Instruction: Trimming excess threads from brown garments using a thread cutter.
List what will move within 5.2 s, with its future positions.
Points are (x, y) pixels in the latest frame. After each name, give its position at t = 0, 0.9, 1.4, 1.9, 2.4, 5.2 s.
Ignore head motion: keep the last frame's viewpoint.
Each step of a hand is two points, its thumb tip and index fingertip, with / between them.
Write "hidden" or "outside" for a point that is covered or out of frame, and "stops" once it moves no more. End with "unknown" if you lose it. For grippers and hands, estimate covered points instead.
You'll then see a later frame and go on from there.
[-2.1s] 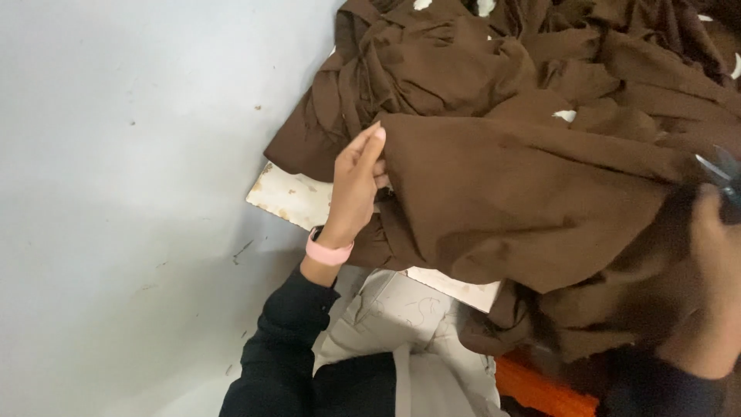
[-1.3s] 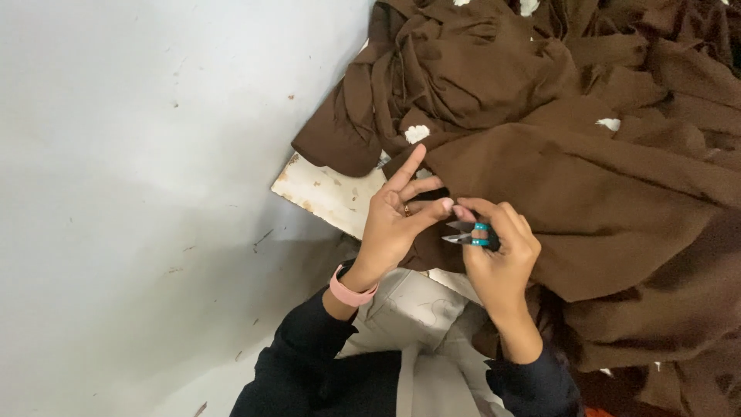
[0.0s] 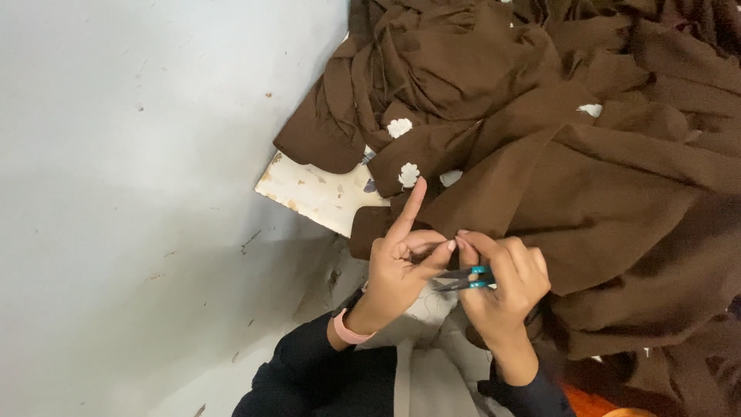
teal and black thread cutter: (471, 278) (489, 258) (489, 259) (559, 259) (603, 286) outside
brown garment with white flowers: (591, 220) (592, 221) (594, 225) (567, 201) (560, 200) (613, 205)
left hand: (449, 247)/(420, 183) (445, 247)/(411, 181) (447, 246)/(410, 185) (358, 95)/(351, 72) (443, 236)/(462, 214) (411, 11)/outside
right hand: (467, 242)/(463, 240) (471, 251)/(476, 249) (468, 252)/(469, 249) (546, 264)/(568, 251) (563, 252)/(620, 246) outside

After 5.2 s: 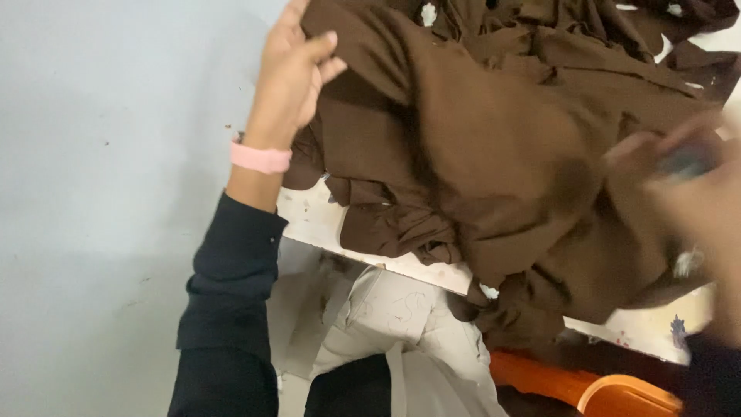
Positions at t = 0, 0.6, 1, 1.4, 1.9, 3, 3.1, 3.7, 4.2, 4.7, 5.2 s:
teal and black thread cutter: (688, 162) (604, 185) (542, 202) (488, 216) (446, 284) (593, 215) (624, 190) (617, 141) (611, 96) (499, 210) (539, 294)
brown garment with white flowers: (527, 174) (520, 153) (539, 173) (530, 170) (519, 174) (514, 168) (526, 175) (543, 161) (529, 166) (542, 165) (536, 169)
left hand: (334, 39)/outside (296, 63)/outside (379, 127)/(357, 88) (406, 200)/(392, 162) (399, 206)/(396, 169) (299, 141)/(276, 104) (317, 128)/(301, 98) (398, 149)/(390, 117) (393, 151)/(390, 128) (447, 196)/(429, 153) (413, 222)/(392, 182)

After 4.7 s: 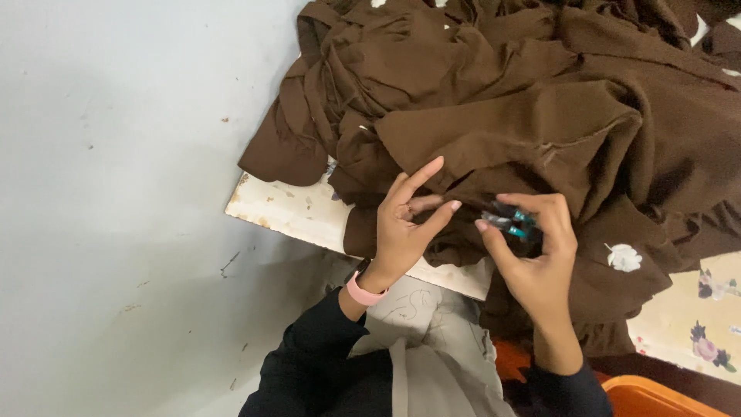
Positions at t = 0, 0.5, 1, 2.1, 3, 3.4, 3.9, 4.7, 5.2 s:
teal and black thread cutter: (514, 224) (554, 314) (467, 344) (506, 312) (533, 239) (552, 213) (527, 221) (530, 233) (544, 237)
brown garment with white flowers: (562, 168) (555, 172) (555, 172) (555, 172) (582, 168) stops
left hand: (456, 205)/(438, 158) (418, 232)/(396, 190) (435, 312)/(422, 309) (424, 313)/(432, 322) (471, 229)/(452, 188) (481, 227)/(460, 185) (493, 231)/(478, 168) (509, 239)/(495, 173) (503, 235)/(509, 202)
right hand: (480, 220)/(500, 197) (525, 289)/(510, 302) (448, 332)/(444, 338) (487, 302)/(468, 295) (513, 237)/(533, 211) (525, 219)/(538, 199) (526, 221)/(534, 208) (539, 228)/(538, 223) (532, 233)/(536, 228)

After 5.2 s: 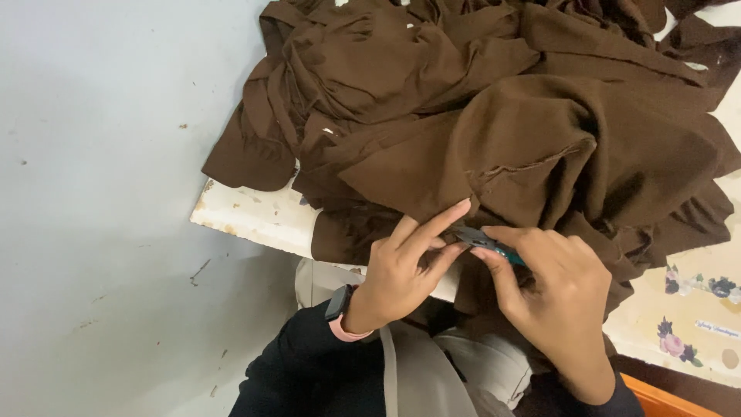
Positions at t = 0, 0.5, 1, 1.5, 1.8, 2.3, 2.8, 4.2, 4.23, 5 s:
teal and black thread cutter: (496, 247) (499, 244) (542, 278) (490, 275) (485, 273) (484, 272) (489, 276) (493, 307) (506, 313) (480, 299)
left hand: (460, 244)/(461, 211) (466, 257)/(456, 196) (451, 247)/(441, 188) (436, 236)/(429, 192) (441, 243)/(437, 199) (444, 250)/(436, 205) (442, 250)/(434, 206) (427, 246)/(417, 194) (425, 243)/(414, 192) (433, 245)/(416, 188)
right hand: (484, 243)/(488, 238) (491, 238)/(498, 233) (526, 262)/(505, 251) (471, 273)/(486, 260) (466, 268)/(481, 259) (466, 266)/(479, 258) (472, 269)/(475, 262) (479, 311)/(459, 280) (484, 312)/(466, 290) (468, 271)/(458, 258)

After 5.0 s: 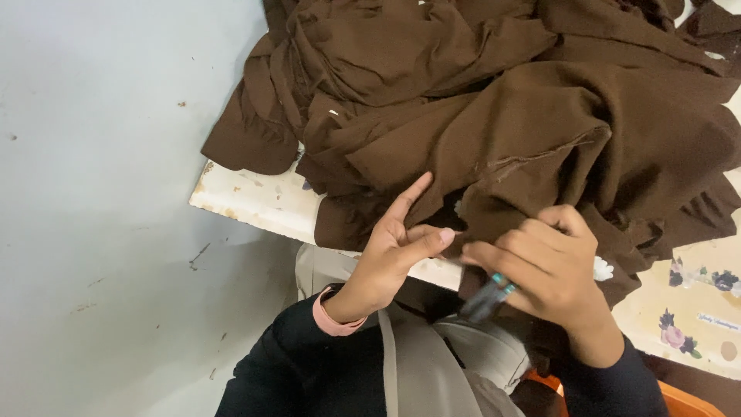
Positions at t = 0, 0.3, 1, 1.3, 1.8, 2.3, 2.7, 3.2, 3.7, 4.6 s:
teal and black thread cutter: (494, 290) (536, 274) (488, 247) (476, 251) (474, 253) (463, 299) (520, 294) (542, 262) (499, 246) (512, 256)
brown garment with white flowers: (552, 160) (552, 161) (554, 162) (553, 162) (552, 161) (554, 166) (558, 173) stops
left hand: (446, 233)/(427, 174) (441, 227)/(423, 173) (449, 233)/(422, 174) (448, 236)/(422, 176) (448, 238)/(423, 178) (459, 258)/(440, 191) (464, 236)/(449, 175) (460, 238)/(443, 180) (461, 237)/(448, 183) (464, 221)/(437, 170)
right hand: (483, 262)/(473, 247) (486, 268)/(501, 241) (495, 245)/(502, 236) (489, 244)/(488, 243) (494, 245)/(487, 246) (479, 274)/(463, 266) (489, 263)/(493, 255) (504, 258)/(529, 245) (502, 243)/(508, 239) (510, 252)/(517, 246)

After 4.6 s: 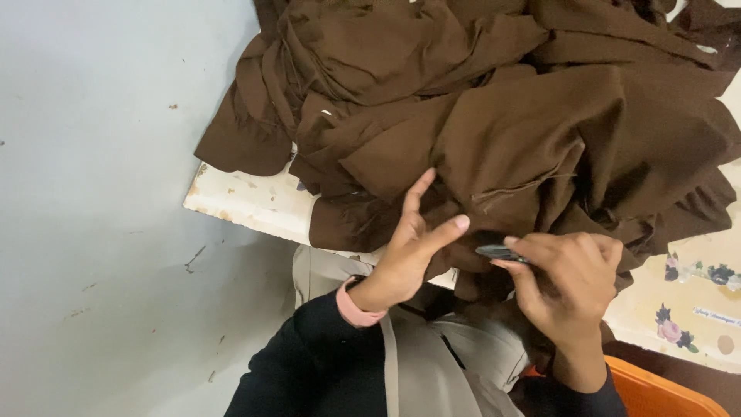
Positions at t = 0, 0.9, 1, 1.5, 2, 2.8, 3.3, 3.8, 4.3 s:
teal and black thread cutter: (507, 254) (485, 219) (486, 219) (529, 241) (544, 263) (487, 245) (535, 243) (560, 297) (508, 240)
left hand: (459, 220)/(432, 169) (434, 218)/(420, 176) (432, 218)/(415, 174) (441, 221)/(399, 171) (451, 229)/(405, 165) (459, 239)/(422, 168) (463, 241)/(431, 175) (461, 226)/(427, 167) (461, 232)/(434, 175)
right hand: (505, 251)/(513, 244) (479, 217)/(485, 213) (478, 216)/(484, 215) (485, 237)/(498, 210) (512, 248)/(512, 245) (510, 227)/(495, 229) (525, 240)/(525, 224) (507, 284)/(518, 273) (505, 237)/(515, 230)

